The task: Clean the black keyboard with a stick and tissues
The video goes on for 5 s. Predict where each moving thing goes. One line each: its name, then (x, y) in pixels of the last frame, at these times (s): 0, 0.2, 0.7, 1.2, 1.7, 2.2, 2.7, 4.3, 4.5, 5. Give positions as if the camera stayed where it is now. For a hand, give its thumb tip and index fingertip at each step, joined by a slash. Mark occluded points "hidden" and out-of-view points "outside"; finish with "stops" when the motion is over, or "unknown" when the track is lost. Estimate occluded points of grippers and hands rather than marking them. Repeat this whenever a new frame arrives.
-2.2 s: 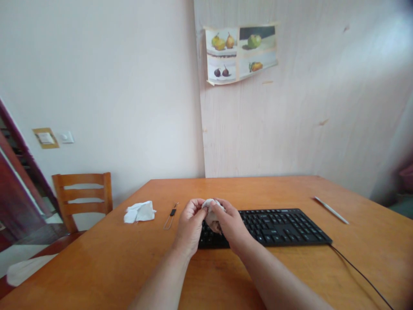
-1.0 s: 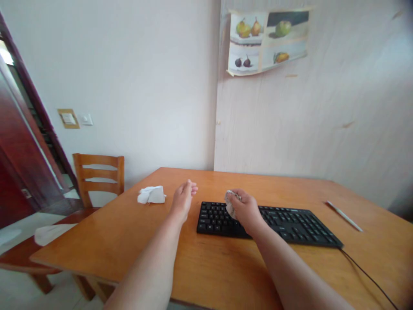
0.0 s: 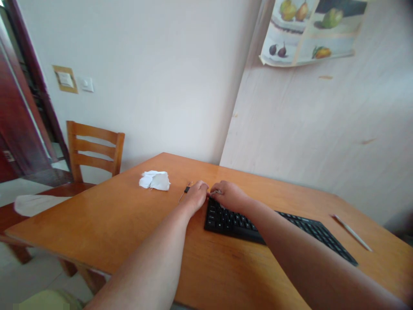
crumpled white tissue: (217, 195) (218, 198) (232, 202) (248, 206) (267, 210) (224, 198) (231, 200) hidden (311, 217) (313, 219)
left hand: (206, 187)/(210, 190) (207, 188)/(212, 191) (213, 195)/(217, 197) (215, 194)/(217, 197) (214, 194)/(217, 197) (209, 189)/(214, 194) (212, 193)/(214, 196) stops
right hand: (214, 195)/(211, 197) (214, 198)/(211, 200) (228, 202)/(224, 202) (245, 204)/(241, 204) (262, 206)/(258, 207) (222, 197)/(219, 196) (231, 200)/(228, 201) unknown

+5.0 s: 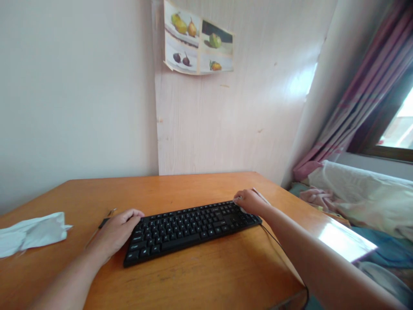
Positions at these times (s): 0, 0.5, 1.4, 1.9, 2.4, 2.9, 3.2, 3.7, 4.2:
crumpled white tissue: (239, 201) (239, 201) (192, 214) (156, 223) (158, 221) (200, 212) (220, 208) (211, 206) (146, 224)
left hand: (142, 215)/(145, 219) (141, 215)/(145, 218) (141, 218)/(146, 221) (134, 205)/(144, 213) stops
right hand: (239, 201)/(236, 201) (239, 202)/(237, 203) (189, 214)/(187, 215) (153, 221)/(151, 225) (153, 221)/(153, 222) (196, 213)/(196, 213) (216, 209)/(215, 208) (206, 204)/(207, 204) (139, 225)/(142, 227)

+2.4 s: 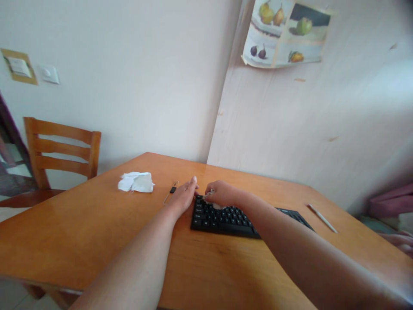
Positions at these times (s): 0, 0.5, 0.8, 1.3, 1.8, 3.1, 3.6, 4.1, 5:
crumpled white tissue: (212, 201) (249, 206) (269, 210) (262, 205) (204, 199) (236, 208) (247, 210) (256, 210) (275, 212)
left hand: (195, 178)/(199, 189) (196, 180)/(199, 191) (197, 180)/(199, 190) (197, 179)/(199, 191) (197, 180)/(201, 193) (206, 196)/(201, 198) (207, 196)/(202, 198) (207, 195)/(202, 198) (206, 195)/(200, 196)
right hand: (208, 199)/(207, 200) (245, 205)/(244, 206) (265, 209)/(263, 208) (257, 200)/(256, 200) (200, 198)/(200, 200) (233, 206)/(233, 207) (245, 208)/(244, 208) (255, 208)/(253, 209) (275, 212)/(272, 212)

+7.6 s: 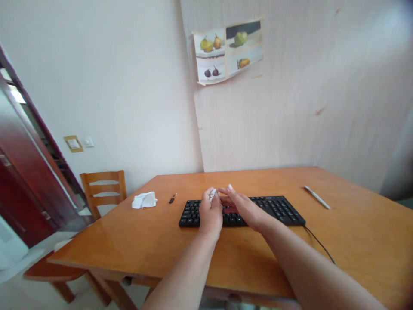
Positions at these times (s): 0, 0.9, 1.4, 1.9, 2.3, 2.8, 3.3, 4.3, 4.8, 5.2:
crumpled white tissue: (212, 195) (205, 202) (203, 208) (195, 211) (194, 198) (194, 208) (195, 216) (187, 202) (184, 212) (183, 220)
left hand: (216, 194)/(213, 188) (205, 203)/(209, 203) (203, 211)/(208, 212) (197, 212)/(199, 211) (195, 200)/(199, 199) (193, 210)/(199, 208) (192, 220)/(198, 219) (187, 203)/(192, 203) (182, 215)/(189, 213) (178, 226)/(187, 223)
right hand: (229, 186)/(215, 192) (228, 203)/(232, 198) stops

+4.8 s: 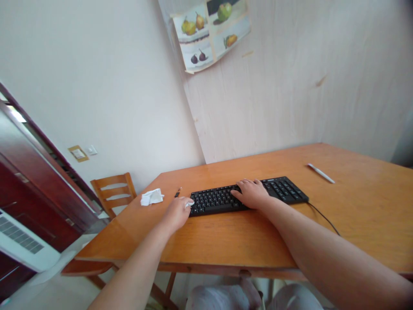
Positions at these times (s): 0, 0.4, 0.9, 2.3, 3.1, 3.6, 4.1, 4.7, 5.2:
crumpled white tissue: (190, 203) (189, 211) (192, 193) (197, 211) (204, 194) (203, 206) (202, 213) (211, 191) (214, 200)
left hand: (188, 207)/(194, 204) (185, 217)/(193, 213) (192, 194)/(198, 191) (193, 217)/(202, 214) (201, 197)/(207, 195) (199, 211)/(207, 209) (198, 219)/(207, 215) (210, 195)/(214, 195) (212, 206)/(216, 207)

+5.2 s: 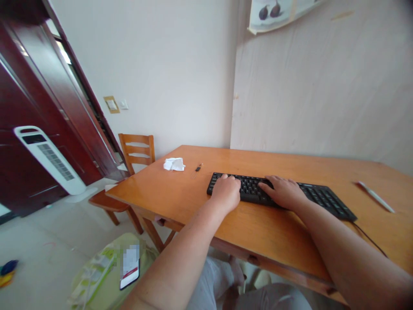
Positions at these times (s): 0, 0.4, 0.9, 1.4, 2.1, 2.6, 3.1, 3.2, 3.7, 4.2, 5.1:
crumpled white tissue: (238, 184) (240, 191) (245, 179) (246, 189) (239, 177) (249, 178) (251, 190) (251, 190) (252, 194) (248, 196) (242, 196)
left hand: (235, 189)/(237, 191) (237, 195)/(240, 197) (242, 179)/(245, 181) (241, 192)/(246, 194) (237, 179)/(243, 178) (247, 181)/(251, 181) (246, 192)/(253, 194) (247, 193)/(253, 195) (248, 197)/(255, 199) (244, 200)/(254, 198) (238, 200)/(245, 201)
right hand: (260, 184)/(264, 179) (260, 184)/(265, 179) (259, 183)/(263, 179) (258, 182)/(263, 180) (258, 182)/(262, 179) (258, 182)/(262, 179) (258, 182)/(262, 179) (258, 182)/(263, 179) (258, 181)/(263, 179) (282, 165)/(288, 163) (291, 175)/(301, 173)

